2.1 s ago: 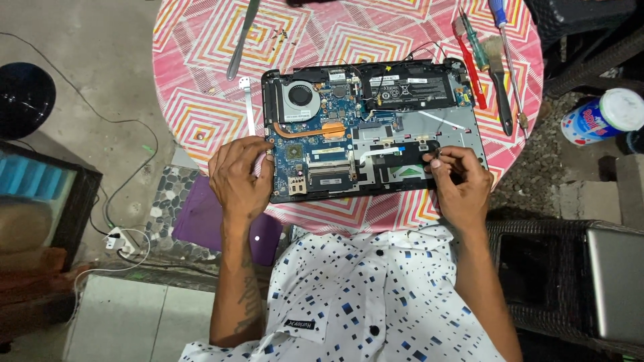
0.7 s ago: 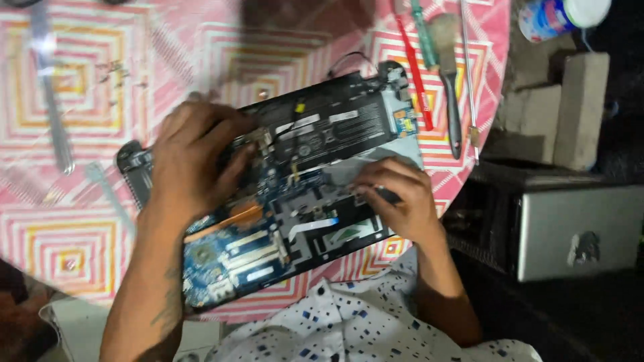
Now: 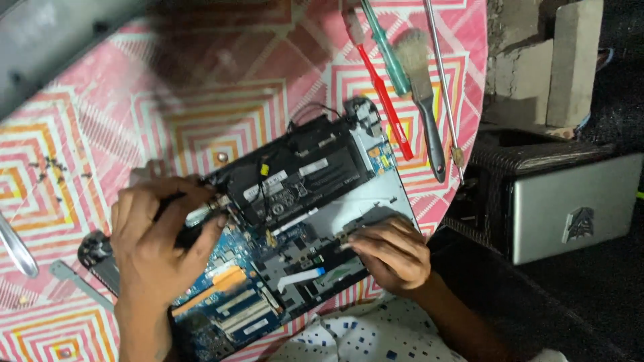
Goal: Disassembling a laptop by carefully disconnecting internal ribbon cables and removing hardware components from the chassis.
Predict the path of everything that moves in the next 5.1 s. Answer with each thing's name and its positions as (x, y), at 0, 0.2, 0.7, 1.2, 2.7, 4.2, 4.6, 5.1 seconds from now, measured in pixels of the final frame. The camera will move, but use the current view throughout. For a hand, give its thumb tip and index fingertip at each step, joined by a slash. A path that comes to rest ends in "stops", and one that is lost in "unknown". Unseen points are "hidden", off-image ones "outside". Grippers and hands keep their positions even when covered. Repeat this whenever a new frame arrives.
long screwdriver with blue and white handle: (440, 65) (440, 65) (440, 65) (440, 65) (489, 177) (443, 178) (449, 181) (448, 178)
small circuit board with thin black cable: (345, 244) (355, 238) (344, 237) (341, 227) stops
left hand: (226, 213)/(209, 197) (222, 214)/(211, 199) (229, 221)/(214, 198) (221, 213)/(210, 195) (122, 261)/(121, 263) (49, 230)/(45, 223) (47, 222)/(43, 219) (54, 223)/(50, 224)
right hand: (353, 245)/(352, 240) (356, 235)/(352, 233) (352, 247)/(352, 240) (351, 254)/(351, 240) (489, 182)/(483, 167) (420, 189)/(415, 180) stops

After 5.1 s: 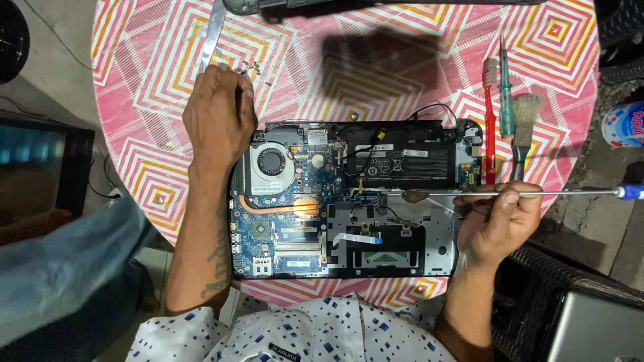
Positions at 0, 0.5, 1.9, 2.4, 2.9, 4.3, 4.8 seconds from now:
long screwdriver with blue and white handle: (543, 193) (537, 192) outside (635, 301) (633, 295) outside outside
tiny screw: hidden (238, 75) (417, 251) (413, 245) (408, 239) (479, 180) (479, 183)
left hand: (246, 92)/(244, 90) (234, 80)/(242, 68) (404, 257)/(403, 250) (407, 253)/(402, 245) (402, 247)/(402, 238) (409, 259)/(412, 241) (410, 260)/(412, 241)
right hand: (514, 194)/(507, 193) (511, 194)/(505, 193) (621, 313)/(610, 305) (607, 303)/(603, 292) (579, 294)/(580, 276) (591, 210)/(586, 217) (591, 210)/(589, 224)

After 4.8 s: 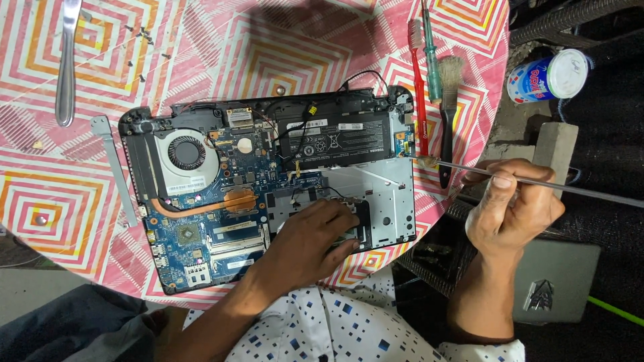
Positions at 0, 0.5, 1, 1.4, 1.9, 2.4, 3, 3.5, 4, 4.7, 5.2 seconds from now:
long screwdriver with blue and white handle: (569, 188) (568, 182) (567, 170) (566, 160) (564, 162) (565, 168) (563, 163) (566, 164) (565, 167) (568, 174) (565, 167)
right hand: (506, 170)/(503, 183) (504, 162)/(502, 175) (492, 158)/(500, 169) (481, 153)/(493, 148) (487, 158)/(481, 153) (466, 150)/(490, 157) (479, 159)/(481, 147) (466, 151)/(480, 151) (463, 154)/(482, 147) (457, 156)/(473, 157) (459, 163)/(472, 152)

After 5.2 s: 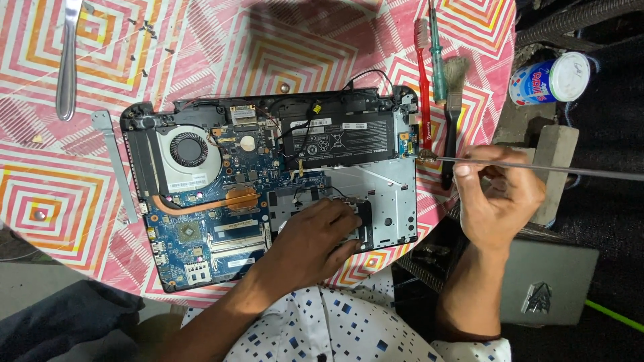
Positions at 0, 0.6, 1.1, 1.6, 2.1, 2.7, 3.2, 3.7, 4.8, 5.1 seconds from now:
long screwdriver with blue and white handle: (569, 170) (570, 183) (568, 169) (569, 175) (570, 165) (574, 166) hidden hidden (283, 229) (288, 229)
left hand: (354, 242)/(359, 223) (354, 244)/(358, 224) (357, 242)/(359, 225) (355, 241)/(357, 224) (356, 243)/(359, 224) (359, 246)/(361, 227) outside outside (237, 229)/(212, 182) (211, 232)/(218, 219)
right hand: (462, 164)/(475, 154) (454, 159)/(475, 160) (463, 162)/(468, 155) (459, 156)/(470, 159) (461, 162)/(470, 151) (464, 155)/(467, 153) (479, 151)/(479, 150) (471, 159)/(474, 153) (380, 241)/(377, 230) (361, 231)/(362, 233)

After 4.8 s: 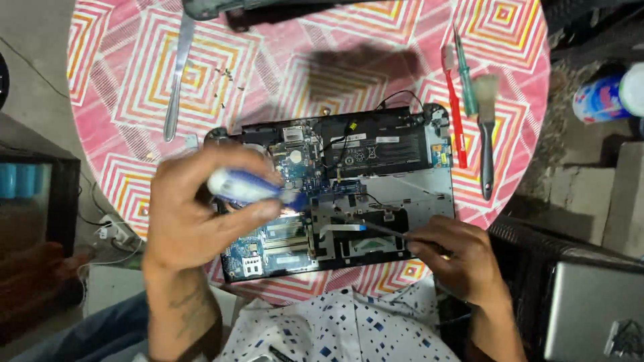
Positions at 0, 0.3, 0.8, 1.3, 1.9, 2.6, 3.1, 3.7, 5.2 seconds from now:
long screwdriver with blue and white handle: (317, 214) (325, 229) (329, 226) (226, 213) stops
dark laptop bottom cover: (252, 6) outside outside outside (360, 26) (353, 170) stops
small circuit board with thin black cable: (385, 212) (385, 212) (398, 218) (422, 198) (502, 208) (526, 174) (480, 165) (365, 171) (393, 153)
left hand: (283, 210)/(268, 172) (265, 228)/(271, 216) (277, 224)/(280, 202) outside (200, 144)/(203, 142) (255, 237)/(258, 244) (212, 161)/(206, 178) (217, 66)/(211, 70) (236, 77)/(229, 86)
right hand: (412, 249)/(409, 238) (393, 239)/(394, 240) (400, 217)/(400, 209) (425, 210)/(430, 201) (505, 218)/(515, 211) (514, 178)/(527, 177) (469, 166)/(487, 159) (359, 168)/(361, 151) (382, 141)/(383, 139)

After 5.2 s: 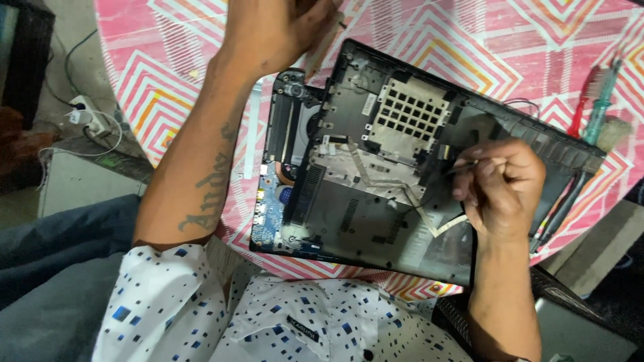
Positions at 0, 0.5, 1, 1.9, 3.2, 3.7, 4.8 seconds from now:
small circuit board with thin black cable: (467, 166) (464, 162) (503, 176) (625, 278) (634, 293) (606, 287) (518, 234)
right hand: (487, 163)/(483, 158) (481, 171)/(487, 168) (518, 188)/(521, 176) (633, 284)/(635, 272) (624, 298)/outside (600, 298)/(612, 300) (530, 235)/(541, 229)

